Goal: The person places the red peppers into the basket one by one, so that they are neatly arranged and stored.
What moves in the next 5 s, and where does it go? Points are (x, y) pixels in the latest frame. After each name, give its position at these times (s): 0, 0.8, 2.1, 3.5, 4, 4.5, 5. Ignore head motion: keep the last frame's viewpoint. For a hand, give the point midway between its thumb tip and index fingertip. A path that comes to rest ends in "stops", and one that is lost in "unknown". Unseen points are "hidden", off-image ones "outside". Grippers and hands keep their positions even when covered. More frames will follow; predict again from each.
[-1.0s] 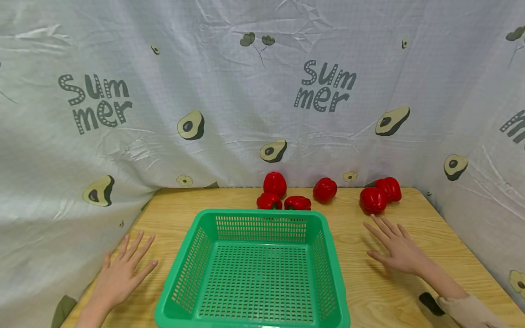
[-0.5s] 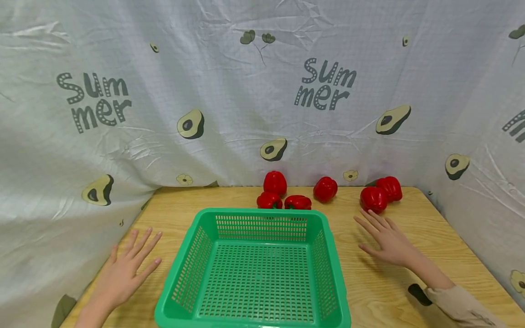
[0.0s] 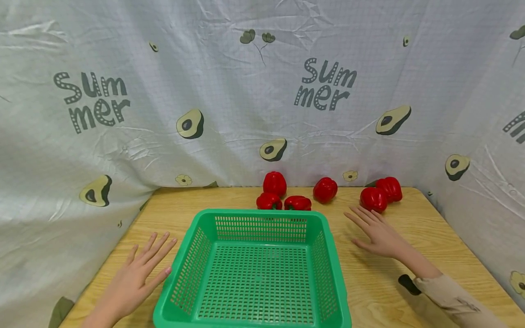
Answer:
red bell pepper: (298, 204) (298, 204) (298, 204) (303, 201) (310, 194) (316, 193) (320, 193)
left hand: (172, 253) (207, 289) (212, 296) stops
right hand: (345, 227) (327, 215) (289, 200) (296, 204) (303, 195) (309, 195) (311, 194)

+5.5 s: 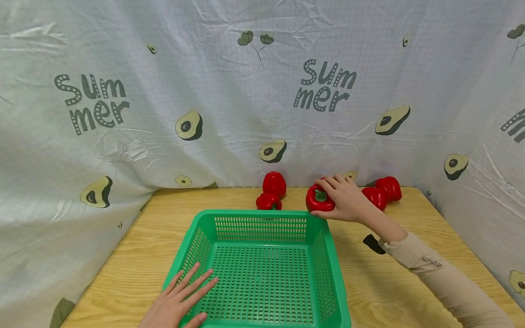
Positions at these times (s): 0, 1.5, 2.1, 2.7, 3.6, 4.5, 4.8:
red bell pepper: (320, 200) (304, 236) (301, 238) (298, 245) stops
right hand: (310, 199) (293, 237) (293, 239) (290, 247) (290, 243) (305, 240) (312, 229)

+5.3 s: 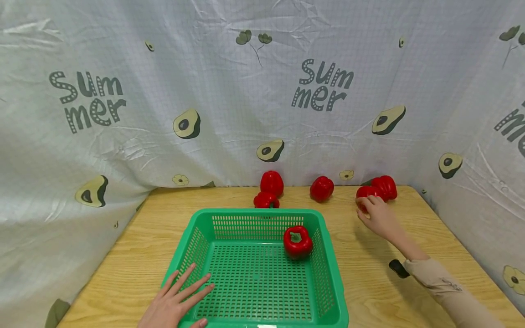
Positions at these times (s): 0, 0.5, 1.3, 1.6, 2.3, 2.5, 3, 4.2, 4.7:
red bell pepper: (367, 197) (367, 197) (367, 198) (367, 199) (365, 198) (365, 199) (365, 201) (359, 201) (353, 205)
right hand: (353, 206) (368, 190) (359, 184) (358, 186) (357, 193) (357, 196) (359, 199) (352, 202) (344, 206)

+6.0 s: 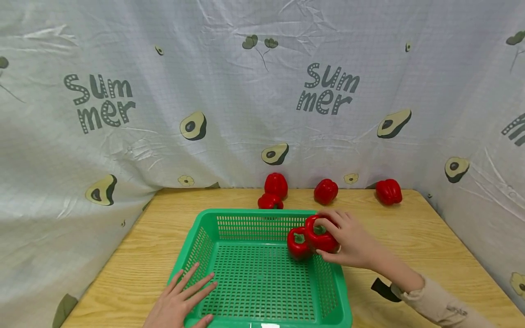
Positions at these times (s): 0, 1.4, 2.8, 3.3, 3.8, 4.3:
red bell pepper: (322, 234) (309, 259) (305, 271) stops
right hand: (312, 238) (301, 264) (292, 277) stops

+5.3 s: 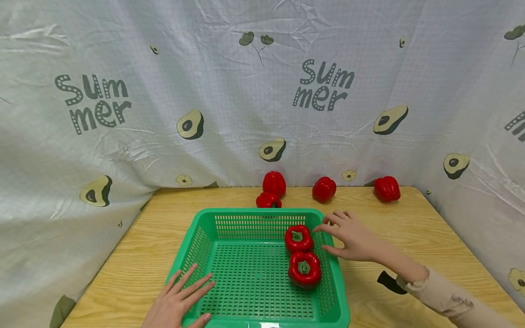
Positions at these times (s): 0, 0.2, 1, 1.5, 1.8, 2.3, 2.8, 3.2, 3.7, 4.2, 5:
red bell pepper: (268, 200) (268, 200) (268, 200) (268, 200) (268, 200) (268, 200) (272, 201) (279, 202) (285, 202) (303, 202) (322, 211)
right hand: (314, 240) (316, 225) (298, 197) (280, 199) (271, 202) (264, 201) (269, 204) (275, 204) (282, 205) (299, 209) (315, 217)

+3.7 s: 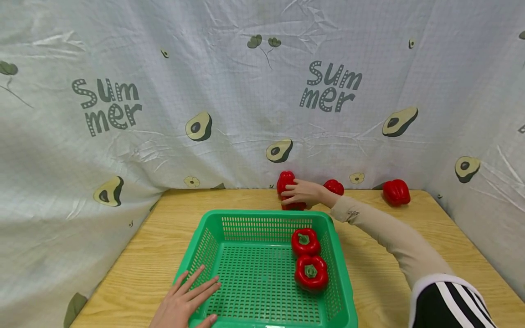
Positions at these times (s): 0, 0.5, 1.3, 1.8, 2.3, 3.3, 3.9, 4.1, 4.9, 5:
red bell pepper: (294, 204) (311, 204) (331, 213) (341, 216) (348, 218) (341, 217) (321, 216) (313, 216) (291, 219) (289, 219)
right hand: (289, 207) (306, 211) (323, 219) (334, 221) (342, 221) (333, 218) (310, 228) (301, 229) (279, 230) (276, 230)

